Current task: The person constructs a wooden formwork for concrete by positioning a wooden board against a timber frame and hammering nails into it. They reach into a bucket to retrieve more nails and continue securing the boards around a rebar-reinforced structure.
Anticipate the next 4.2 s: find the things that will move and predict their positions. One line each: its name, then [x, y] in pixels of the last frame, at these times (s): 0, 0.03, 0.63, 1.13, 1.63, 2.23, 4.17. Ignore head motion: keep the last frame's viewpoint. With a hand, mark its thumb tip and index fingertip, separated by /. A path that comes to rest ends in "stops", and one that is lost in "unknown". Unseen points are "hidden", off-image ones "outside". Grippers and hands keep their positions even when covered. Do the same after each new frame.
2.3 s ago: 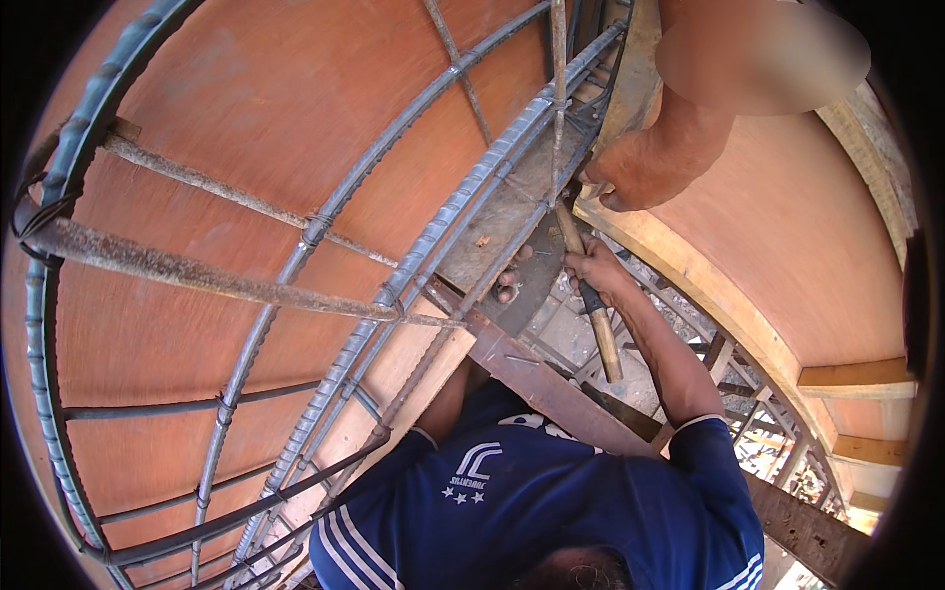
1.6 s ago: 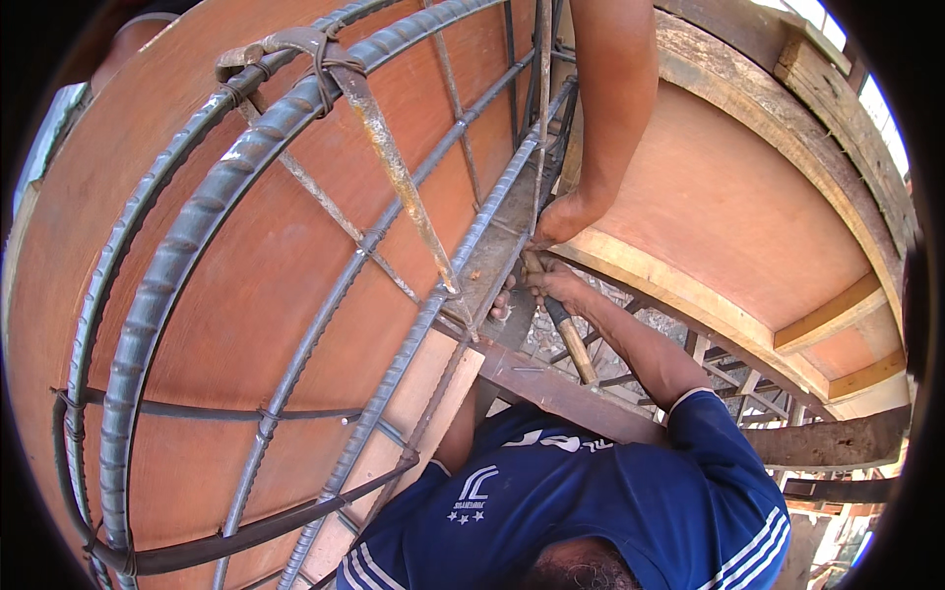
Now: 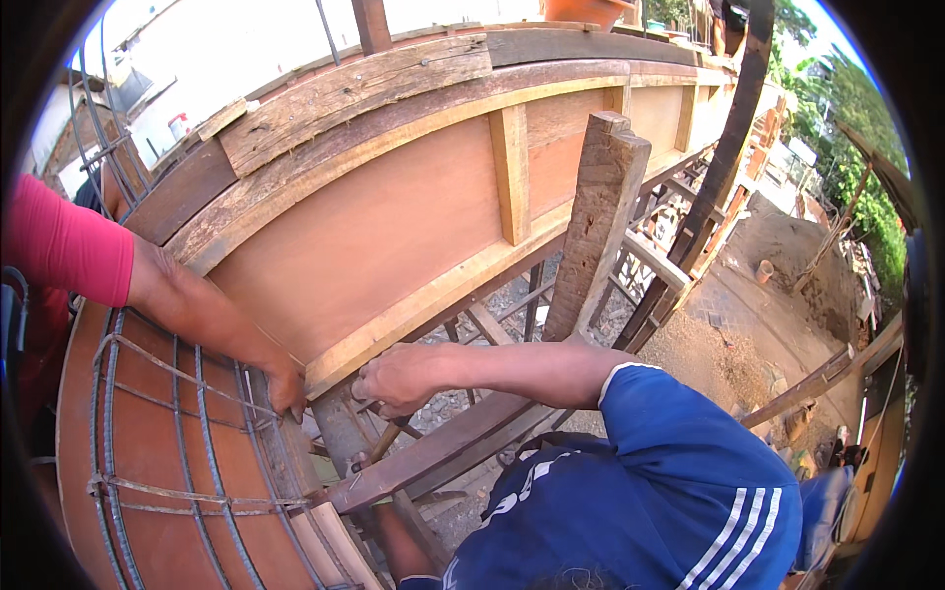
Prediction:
wooden-handled hammer: [387, 438] [392, 437] [439, 444] [462, 456] [461, 457] [412, 452] [401, 423]
orange plastic bucket: [586, 9] [586, 9] [586, 9] [586, 9] [586, 9] [586, 9] [704, 97]
left hand: [346, 458]/[351, 453] [352, 455]/[356, 453] [399, 503]/[392, 501] [410, 512]/[396, 508] [411, 519]/[390, 520] [365, 477]/[362, 468] [356, 465]/[364, 461]
right hand: [391, 411]/[376, 394] [400, 407]/[379, 385] [539, 449]/[518, 468] [547, 453]/[544, 449] [547, 469]/[542, 464] [719, 63]/[685, 61] [763, 83]/[744, 83]

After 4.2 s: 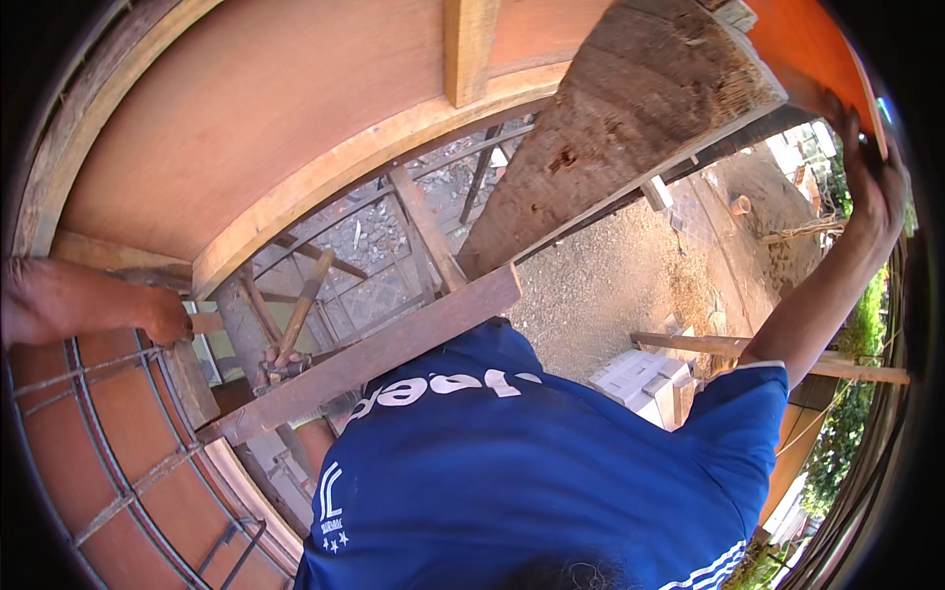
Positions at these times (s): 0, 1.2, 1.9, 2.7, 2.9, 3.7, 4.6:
wooden-handled hammer: [300, 313] [301, 312] [291, 350] [289, 423] [290, 452] [211, 294] [398, 225]
orange plastic bucket: [812, 59] [572, 328] [616, 193] [521, 156] stops
left hand: [254, 367]/[261, 363] [260, 374]/[262, 360] [256, 374]/[262, 369] [336, 460]/[334, 442] [310, 474]/[308, 453] [169, 224]/[196, 250] [460, 138]/[433, 182]

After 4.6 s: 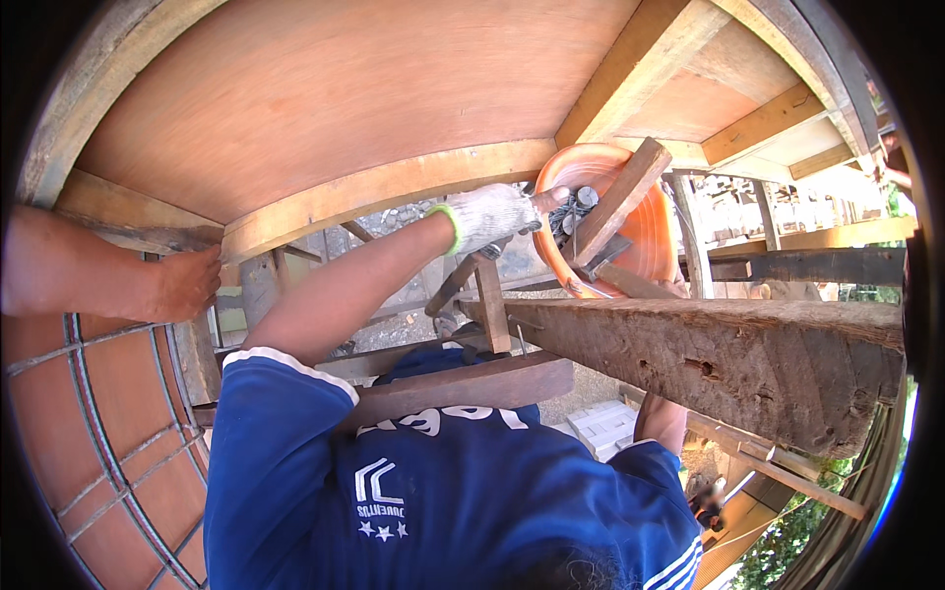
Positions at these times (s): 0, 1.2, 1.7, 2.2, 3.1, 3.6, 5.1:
wooden-handled hammer: [470, 268] hidden hidden hidden [327, 291] [327, 285] [321, 281]
orange plastic bucket: [607, 221] [503, 240] [475, 246] stops
left hand: [563, 203]/[517, 233] [443, 282]/[440, 293] [419, 340]/[390, 323] [394, 344]/[386, 320] [406, 345]/[397, 322] [398, 338]/[400, 321] [404, 343]/[391, 323]
right hand: [670, 280]/[667, 266] [593, 235]/[585, 219] [691, 324]/[682, 307] [479, 235]/[468, 224] [494, 229]/[477, 225] [484, 219]/[490, 221] [482, 244]/[479, 237]

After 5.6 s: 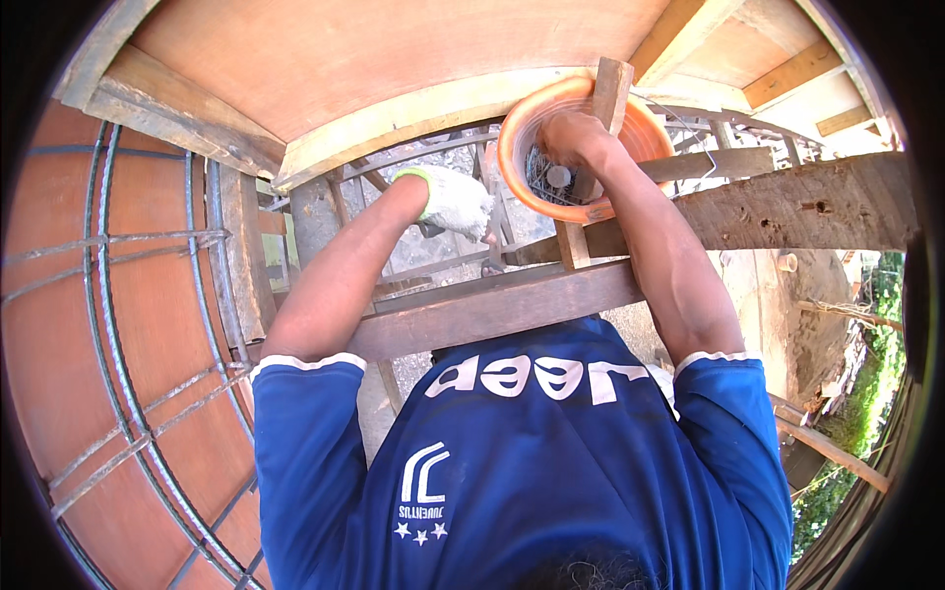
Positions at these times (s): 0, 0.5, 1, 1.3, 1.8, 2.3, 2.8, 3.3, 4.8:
wooden-handled hammer: [428, 226] [437, 194] [351, 194] [348, 239] [338, 264] [336, 285] [353, 270] [381, 282] [363, 260]
steel nails: hidden [530, 111] [343, 124] [325, 195] [311, 303] [326, 342] [303, 290] [360, 311] [285, 297]
left hand: [490, 239]/[465, 228] [499, 155]/[493, 147] [300, 119]/[344, 127] [256, 223]/[307, 211] [326, 296]/[319, 310] [328, 351]/[344, 343] [359, 375]/[353, 354] [354, 332]/[362, 320] [284, 301]/[300, 295]
right hand: [558, 147]/[554, 147] [547, 122]/[533, 106] [365, 136]/[364, 113] [354, 250]/[319, 226] [300, 295]/[296, 289] [314, 329]/[326, 311] [293, 275]/[301, 267] [341, 317]/[349, 301] [333, 267]/[333, 265]

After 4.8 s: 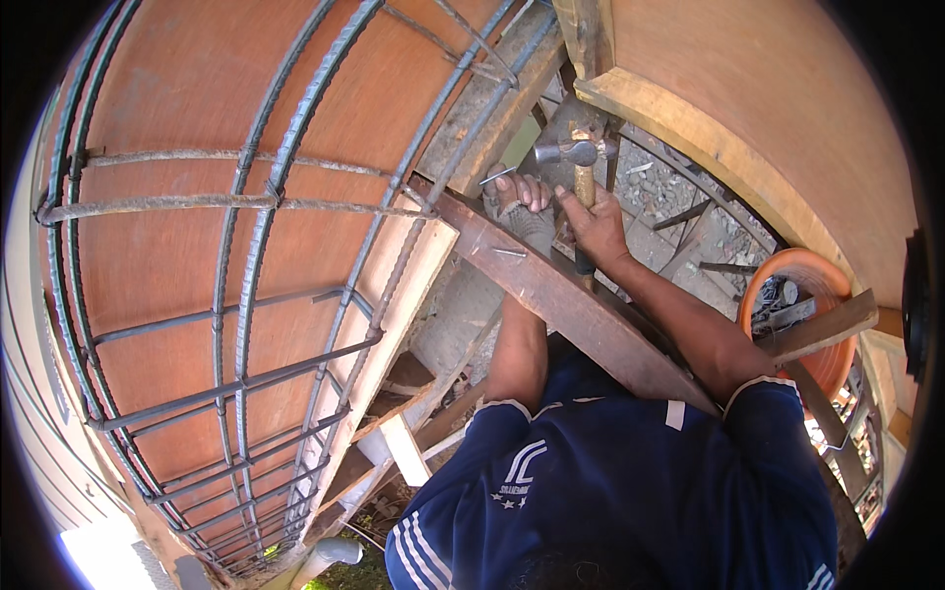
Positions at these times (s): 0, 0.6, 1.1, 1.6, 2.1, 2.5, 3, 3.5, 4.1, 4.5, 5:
wooden-handled hammer: [585, 214] [590, 209] [587, 204] [549, 161] [555, 187] [537, 193] [595, 220] [595, 211] [582, 212] [583, 220] [592, 228]
short weathered wooden board: [490, 100] [490, 100] [490, 100] [491, 101] [514, 128] [513, 126] [547, 143] [538, 139] [543, 128] stops
steel nails: [498, 176] [494, 177] [493, 179] hidden hidden hidden hidden hidden [533, 177] [505, 196] [524, 198]
left hand: [494, 178]/[511, 187] [488, 180]/[505, 182] [488, 183]/[505, 178] [482, 267]/[482, 258] [456, 233]/[461, 218] [476, 208]/[483, 194] [475, 253]/[484, 241] [556, 211]/[559, 216] [528, 171]/[533, 175] [509, 198]/[499, 185] [515, 199]/[522, 187]
right hand: [557, 194]/[557, 190] [564, 190]/[566, 186] [552, 183]/[559, 184] [502, 130]/[512, 127] [524, 147]/[533, 156] [502, 154]/[522, 156] [548, 188]/[558, 172] [545, 191]/[553, 173] [544, 182]/[552, 176] [544, 184]/[560, 184] [544, 186]/[560, 185]

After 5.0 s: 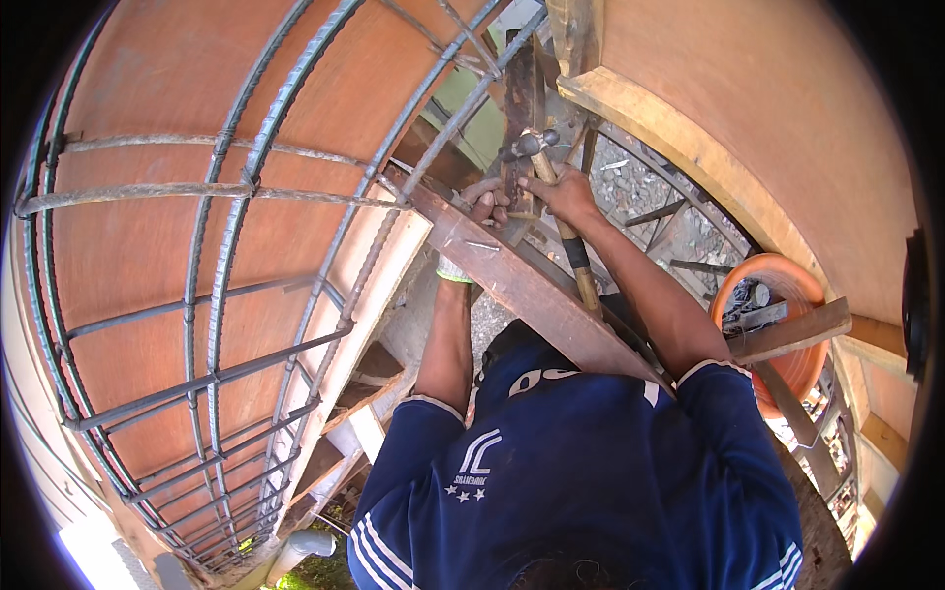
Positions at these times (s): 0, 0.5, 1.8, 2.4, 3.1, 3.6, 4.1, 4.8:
wooden-handled hammer: [565, 224] [561, 226] [576, 224] [598, 212] [604, 177] [620, 215] [625, 197] [617, 239]
left hand: [490, 193]/[497, 181] [500, 191]/[500, 188] [510, 190]/[510, 194] [518, 196]/[518, 195] stops
right hand: [519, 180]/[535, 180] [520, 184]/[536, 183] [522, 182]/[545, 179] [570, 189]/[559, 149] [584, 147]/[567, 82] [579, 167]/[570, 104] [582, 165]/[581, 105] [576, 211]/[554, 157]

